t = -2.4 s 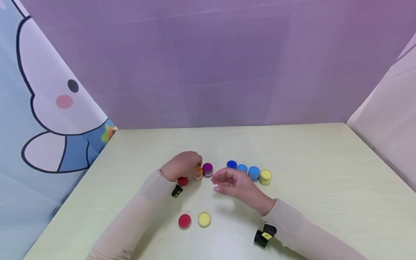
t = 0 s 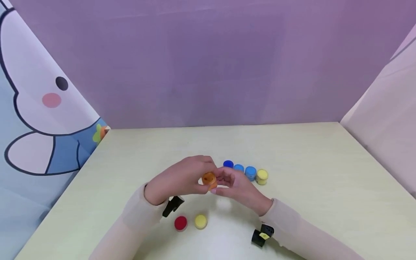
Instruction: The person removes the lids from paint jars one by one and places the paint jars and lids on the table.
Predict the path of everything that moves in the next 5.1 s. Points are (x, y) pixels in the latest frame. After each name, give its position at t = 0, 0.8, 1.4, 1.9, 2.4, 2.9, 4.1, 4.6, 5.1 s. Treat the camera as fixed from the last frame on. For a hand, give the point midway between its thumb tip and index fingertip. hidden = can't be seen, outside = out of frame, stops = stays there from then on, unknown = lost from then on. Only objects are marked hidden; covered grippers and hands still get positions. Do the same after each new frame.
orange paint jar: (209, 181) (211, 180) (213, 179) (214, 179) (215, 180) (213, 179) (219, 175) (219, 173) (214, 184)
left hand: (211, 184) (215, 184) (218, 182) (219, 183) (219, 183) (218, 184) (219, 176) (223, 176) (217, 186)
right hand: (208, 183) (208, 184) (209, 182) (211, 183) (212, 183) (209, 183) (213, 180) (214, 175) (211, 188)

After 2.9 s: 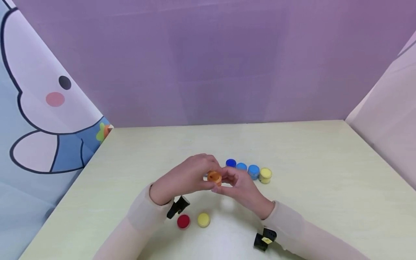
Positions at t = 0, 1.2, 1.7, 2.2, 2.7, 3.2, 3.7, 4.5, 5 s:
orange paint jar: (214, 178) (220, 174) (221, 171) (216, 183) (216, 184) (217, 181) (215, 176) (214, 185) (214, 185)
left hand: (220, 183) (221, 175) (225, 174) (218, 185) (217, 187) (216, 184) (215, 179) (218, 190) (216, 190)
right hand: (211, 182) (215, 178) (216, 173) (213, 187) (213, 186) (212, 183) (212, 182) (212, 189) (211, 188)

